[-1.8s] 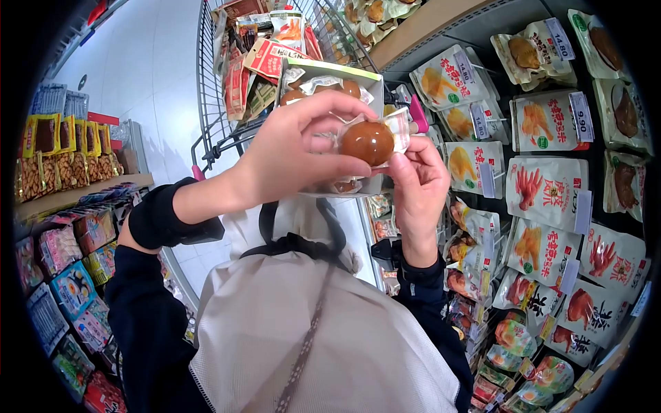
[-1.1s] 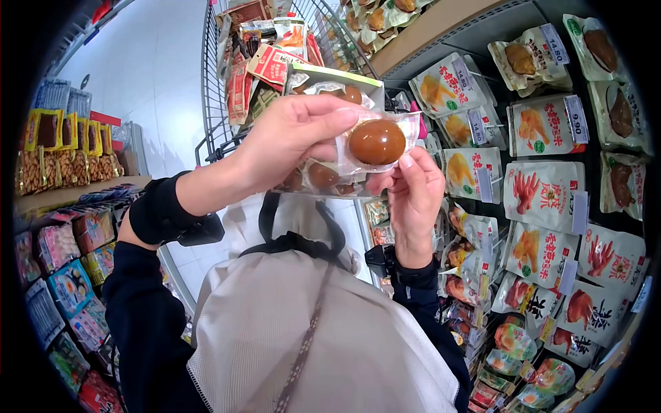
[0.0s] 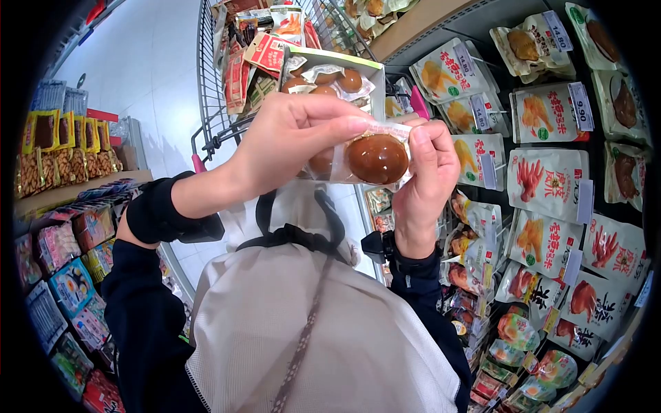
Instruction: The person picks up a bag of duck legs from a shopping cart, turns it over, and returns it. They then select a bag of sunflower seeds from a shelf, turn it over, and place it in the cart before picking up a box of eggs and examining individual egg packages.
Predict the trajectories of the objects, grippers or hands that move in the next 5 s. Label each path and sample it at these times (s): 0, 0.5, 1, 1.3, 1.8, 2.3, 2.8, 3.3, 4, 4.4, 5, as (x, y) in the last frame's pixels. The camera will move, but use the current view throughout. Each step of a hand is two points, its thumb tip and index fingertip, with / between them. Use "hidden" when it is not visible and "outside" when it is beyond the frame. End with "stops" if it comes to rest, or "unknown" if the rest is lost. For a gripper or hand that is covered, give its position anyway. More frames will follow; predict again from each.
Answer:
wrapped brown egg packet: (376, 156) (373, 161) (380, 179) (390, 142) (387, 112) (366, 123) (380, 147) (365, 122) (324, 130) stops
left hand: (356, 125)/(361, 131) (351, 143)/(361, 135) (339, 170)/(347, 168) (350, 151)/(369, 139) (382, 143)/(393, 94) (356, 104)/(352, 98) (355, 122)/(341, 119) (348, 100)/(336, 100) (357, 110)/(363, 107) (298, 65)/(295, 52) (305, 80)/(301, 72)
right hand: (414, 134)/(409, 139) (407, 147)/(408, 150) (385, 208)/(385, 207) (408, 146)/(417, 144) (396, 140)/(431, 106) (396, 126)/(401, 123) (411, 141)/(414, 137) (406, 133)/(401, 128) (437, 152)/(429, 145) (417, 136)/(408, 130) (415, 134)/(407, 126)

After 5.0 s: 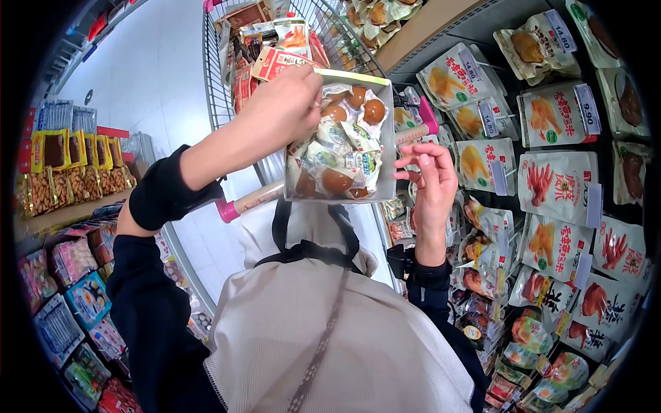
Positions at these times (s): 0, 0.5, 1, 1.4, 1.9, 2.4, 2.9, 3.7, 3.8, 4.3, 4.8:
wrapped brown egg packet: hidden (356, 175) (362, 192) (360, 193) (336, 155) (337, 138) hidden hidden hidden hidden hidden
left hand: (314, 107)/(309, 99) (348, 157)/(339, 145) (335, 164)/(334, 160) (330, 166)/(332, 163) (314, 133)/(314, 128) (303, 124)/(308, 120) (316, 149)/(322, 140) (322, 159)/(321, 150) (328, 153)/(326, 144) (345, 181)/(346, 168) (342, 187)/(352, 166)
right hand: (424, 155)/(416, 147) (379, 178)/(386, 153) (391, 177)/(398, 167) (389, 179)/(395, 169) (401, 164)/(400, 151) (434, 167)/(427, 158) (433, 168)/(424, 161) (423, 171)/(417, 162) (414, 171)/(411, 158) (404, 180)/(415, 173) (406, 186)/(416, 181)

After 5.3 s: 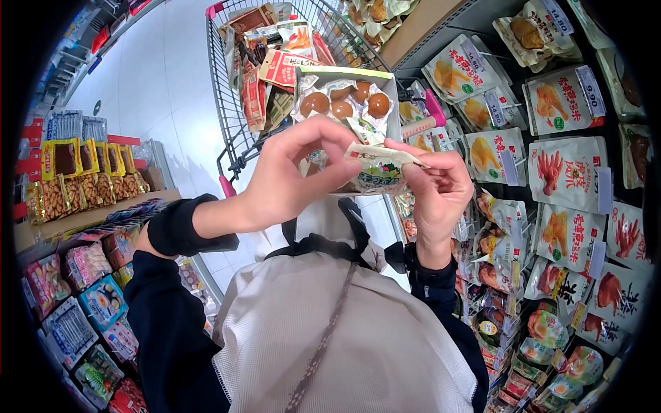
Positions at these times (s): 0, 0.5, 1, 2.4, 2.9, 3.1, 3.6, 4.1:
wrapped brown egg packet: (379, 167) (378, 167) (373, 166) (343, 117) (327, 140) hidden hidden hidden
left hand: (354, 170)/(356, 147) (355, 163)/(355, 144) (349, 161)/(348, 142) (326, 126)/(324, 112) (324, 125)/(326, 102) (360, 159)/(369, 140) (368, 170)/(384, 163) (336, 130)/(371, 106)

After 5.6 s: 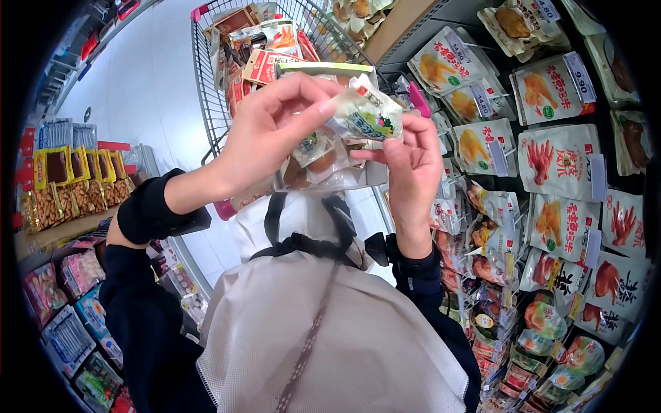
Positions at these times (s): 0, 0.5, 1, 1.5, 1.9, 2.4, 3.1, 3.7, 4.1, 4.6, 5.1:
wrapped brown egg packet: (367, 114) (360, 125) (361, 142) (351, 149) (348, 149) (349, 149) (350, 151) (351, 152) (352, 151) (320, 148) (296, 147)
left hand: (329, 110)/(331, 111) (332, 134)/(340, 111) (338, 143)/(344, 131) (336, 139)/(343, 131) (332, 136)/(338, 129) (333, 136)/(338, 131) (332, 137)/(338, 134) (330, 141)/(337, 137) (332, 142)/(337, 137) (340, 179)/(354, 175) (330, 186)/(347, 177)
right hand: (385, 140)/(393, 117) (375, 152)/(394, 128) (383, 148)/(392, 137) (380, 144)/(385, 137) stops

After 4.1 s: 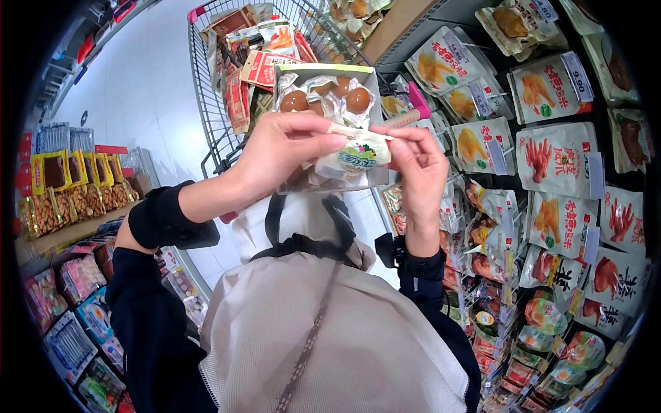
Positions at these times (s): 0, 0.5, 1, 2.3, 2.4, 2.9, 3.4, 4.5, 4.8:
wrapped brown egg packet: (354, 153) (322, 150) (297, 149) (297, 149) (297, 149) (297, 149) (297, 149) hidden hidden
green-edged box of brown eggs: (327, 127) (327, 127) (332, 125) (328, 133) (329, 133) (363, 164) (427, 264) (359, 223) (366, 205)
left hand: (336, 145)/(341, 140) (344, 182)/(357, 178) (333, 188)/(350, 179) (282, 155)/(281, 134) (280, 156)/(279, 136) (308, 197)/(310, 161) (394, 282)/(394, 250) (340, 232)/(341, 211) (341, 212)/(344, 201)
right hand: (398, 141)/(395, 132) (423, 158)/(417, 149) (391, 165)/(388, 154) (381, 168)/(379, 145) (383, 168)/(380, 146) (407, 220)/(411, 182) (444, 293)/(442, 273) (345, 251)/(344, 241) (358, 224)/(353, 218)

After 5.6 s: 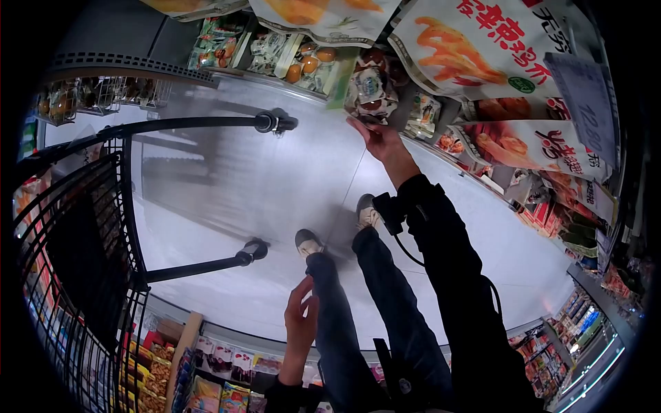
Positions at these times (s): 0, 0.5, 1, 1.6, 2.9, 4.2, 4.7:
yellow box of golden eggs: (311, 66) (311, 66) (311, 66) (311, 66) (311, 66) (309, 94) (331, 292)
left hand: (315, 299)/(309, 279) (318, 293)/(313, 272) (317, 282)/(311, 262) (323, 286)/(319, 266) (310, 279)/(304, 262) (291, 287)/(288, 268) (325, 327)/(288, 295)
right hand: (370, 124)/(365, 107) (358, 111)/(356, 97) (354, 117)/(351, 109) (389, 139)/(387, 138) (322, 98)/(316, 106) (324, 133)/(324, 137) (382, 315)/(375, 303)

